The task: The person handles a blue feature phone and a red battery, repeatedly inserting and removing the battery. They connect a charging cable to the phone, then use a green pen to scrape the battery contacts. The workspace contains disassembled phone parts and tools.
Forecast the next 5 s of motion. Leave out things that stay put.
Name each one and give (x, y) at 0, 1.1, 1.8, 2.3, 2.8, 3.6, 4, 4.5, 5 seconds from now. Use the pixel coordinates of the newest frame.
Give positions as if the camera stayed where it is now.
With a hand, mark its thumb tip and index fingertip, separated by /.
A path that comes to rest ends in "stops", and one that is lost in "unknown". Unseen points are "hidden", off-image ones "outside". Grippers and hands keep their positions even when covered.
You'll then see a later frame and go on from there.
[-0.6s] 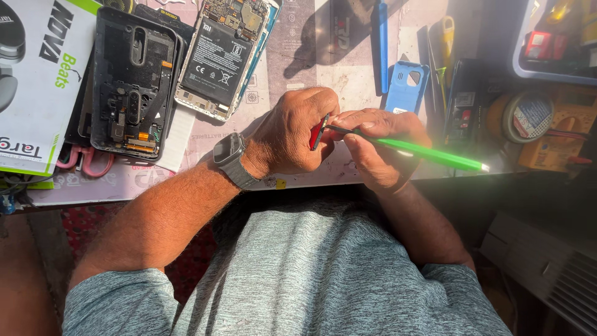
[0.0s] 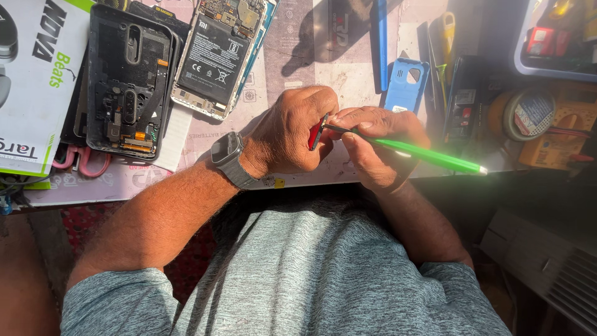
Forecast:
green pen-shaped scraper: (409, 149) (413, 147) (415, 144) (415, 142) (418, 140) (415, 130) (408, 131) (417, 146) (410, 138)
left hand: (331, 143)/(326, 122) (327, 136)/(326, 122) (327, 138)/(327, 120) (323, 134)/(325, 119) (325, 133)/(325, 118) (325, 127)/(331, 113) (326, 130)/(326, 118) (324, 139)/(332, 127) (324, 135)/(328, 119)
right hand: (352, 138)/(366, 125) (352, 133)/(371, 121) (355, 128)/(375, 118) (355, 125)/(376, 118) (356, 124)/(377, 116) (352, 114)/(364, 105) (354, 119)/(366, 111) (360, 132)/(375, 124) (355, 125)/(375, 119)

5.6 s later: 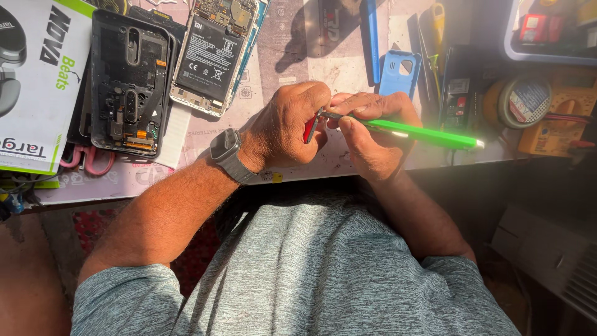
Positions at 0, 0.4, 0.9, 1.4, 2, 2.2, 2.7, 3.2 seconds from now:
red phone battery: (311, 129) (310, 124) (318, 112) (314, 110) (309, 112) (311, 118) (315, 134) (327, 136)
green pen-shaped scraper: (403, 129) (401, 128) (456, 103) (424, 53) stops
blue toothbrush: (373, 32) (373, 32) (373, 32) (369, 63) (364, 100) (338, 118) (385, 87) (357, 145)
left hand: (317, 131)/(316, 115) (314, 126)/(316, 109) (325, 104)/(327, 101) (324, 104)/(320, 102) (317, 107)/(312, 100) (319, 117)/(315, 107) (332, 126)/(318, 120) (336, 134)/(331, 123)
right hand: (346, 119)/(364, 111) (340, 120)/(359, 113) (430, 58)/(440, 50) outside (372, 103)/(360, 75) (359, 104)/(338, 90) (371, 102)/(371, 94) (376, 126)/(368, 117)

